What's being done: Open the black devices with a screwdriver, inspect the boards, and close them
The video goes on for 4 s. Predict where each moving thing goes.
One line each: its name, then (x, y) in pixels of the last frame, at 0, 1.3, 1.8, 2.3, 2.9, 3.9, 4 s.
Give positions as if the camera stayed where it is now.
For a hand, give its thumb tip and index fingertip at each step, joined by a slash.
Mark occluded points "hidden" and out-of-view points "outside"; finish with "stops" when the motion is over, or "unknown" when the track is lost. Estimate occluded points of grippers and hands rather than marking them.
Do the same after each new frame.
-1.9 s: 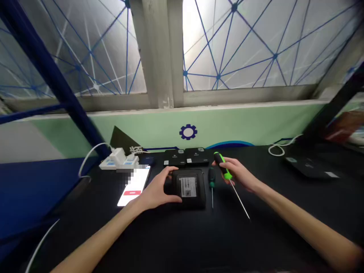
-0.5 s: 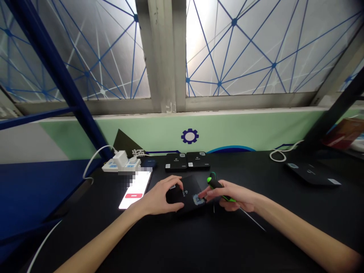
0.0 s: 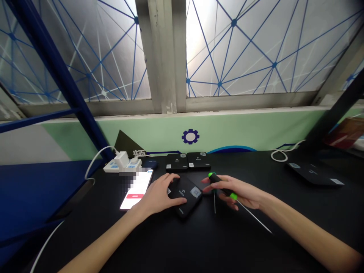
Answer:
black set-top box: (185, 196) (176, 178) (183, 195) (184, 204) (188, 203) (189, 192) (189, 192)
bright green and black screwdriver: (235, 198) (239, 189) (239, 188) (219, 164) (212, 171) (224, 162) (224, 161)
left hand: (186, 200)/(181, 179) (164, 166)/(178, 172) (181, 184)/(176, 187) (184, 195)/(176, 188) (186, 195)/(176, 189) (188, 211)/(182, 174) (188, 210)/(183, 172)
right hand: (211, 184)/(205, 182) (219, 166)/(212, 166) (220, 164)/(213, 168) (233, 155)/(230, 153) (221, 162)/(220, 162) (237, 153)/(236, 153) (238, 153)/(237, 153)

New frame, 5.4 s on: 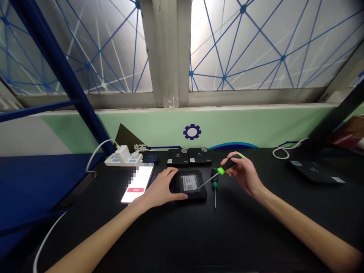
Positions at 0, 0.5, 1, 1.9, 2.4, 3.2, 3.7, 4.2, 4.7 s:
bright green and black screwdriver: (221, 171) (222, 172) (220, 172) (219, 172) (220, 171) (208, 172) (204, 174) (205, 171) (202, 173)
left hand: (187, 197)/(182, 170) (187, 196)/(180, 169) (188, 203)/(195, 189) (190, 205)/(198, 190) (190, 204)/(197, 191) (188, 197)/(185, 172) (183, 196)/(184, 171) stops
right hand: (231, 158)/(230, 158) (231, 158)/(230, 158) (230, 158)/(229, 158) (229, 157)/(228, 158) (230, 157)/(228, 157) (210, 162)/(207, 160) (201, 173)/(197, 167) (201, 179)/(193, 178) (199, 179)/(196, 185)

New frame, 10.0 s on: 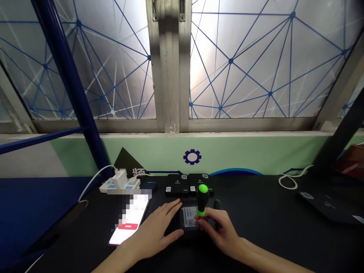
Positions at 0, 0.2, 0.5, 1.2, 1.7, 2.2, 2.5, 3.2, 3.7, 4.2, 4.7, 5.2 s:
bright green and black screwdriver: (201, 211) (202, 207) (200, 209) (204, 206) (203, 208) (205, 208) (203, 207) (203, 209) (202, 207) (202, 205) (207, 198) (226, 190)
right hand: (199, 220)/(198, 223) (197, 220)/(201, 223) (198, 222)/(196, 224) (201, 221)/(196, 221) (198, 220)/(199, 224) (202, 221)/(196, 219) (199, 219)/(200, 222) (198, 220)/(201, 222) (200, 220)/(198, 222) (197, 219)/(202, 223) (199, 211)/(204, 213) (230, 194)/(240, 207)

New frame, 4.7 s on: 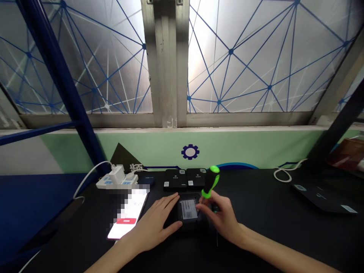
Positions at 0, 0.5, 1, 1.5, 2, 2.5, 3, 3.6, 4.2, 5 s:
black set-top box: (188, 211) (188, 216) (188, 217) (185, 212) (189, 214) (185, 217) (184, 219) (186, 226) (192, 222) (195, 208)
bright green and black screwdriver: (206, 193) (225, 184) (223, 201) (218, 197) stops
left hand: (180, 224)/(182, 196) (181, 219)/(180, 198) (185, 236)/(178, 201) (181, 234)/(179, 193) (177, 211)/(183, 200) (182, 239)/(184, 203) (178, 215)/(178, 197) (175, 210)/(161, 224) (177, 211)/(167, 231) (169, 215)/(163, 226)
right hand: (198, 205)/(202, 207) (228, 188)/(237, 200) (225, 204)/(232, 212) (209, 198)/(206, 190) (207, 218)/(202, 211) (205, 241)/(198, 228) (204, 228)/(203, 229) (200, 227)/(197, 219) (198, 250)/(189, 210) (194, 230)/(183, 194)

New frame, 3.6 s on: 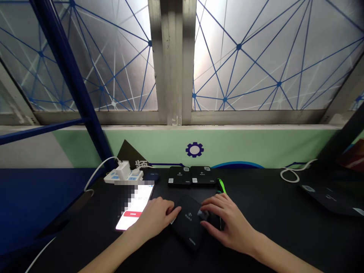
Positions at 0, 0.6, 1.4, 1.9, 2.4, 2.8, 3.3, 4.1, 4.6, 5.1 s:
black set-top box: (190, 221) (196, 218) (199, 204) (203, 177) (203, 173) stops
black set-top box: (180, 176) (180, 176) (180, 176) (180, 176) (180, 176) (180, 176) (179, 178) (190, 215) (190, 216) (193, 215)
left hand: (179, 206)/(165, 218) (181, 206)/(171, 225) (173, 210)/(167, 220) (175, 211)/(166, 220) (176, 212)/(166, 221) (175, 212)/(166, 220) (172, 202)/(165, 212) (182, 216)/(181, 194) (178, 206)/(182, 194) (181, 206)/(183, 192)
right hand: (204, 223)/(200, 215) (201, 244)/(193, 206) (198, 226)/(187, 190) (202, 189)/(196, 168) (200, 183)/(194, 172) (197, 183)/(192, 168) (183, 193)/(179, 178) (200, 245)/(191, 213) (200, 241)/(190, 197) (199, 222)/(193, 192)

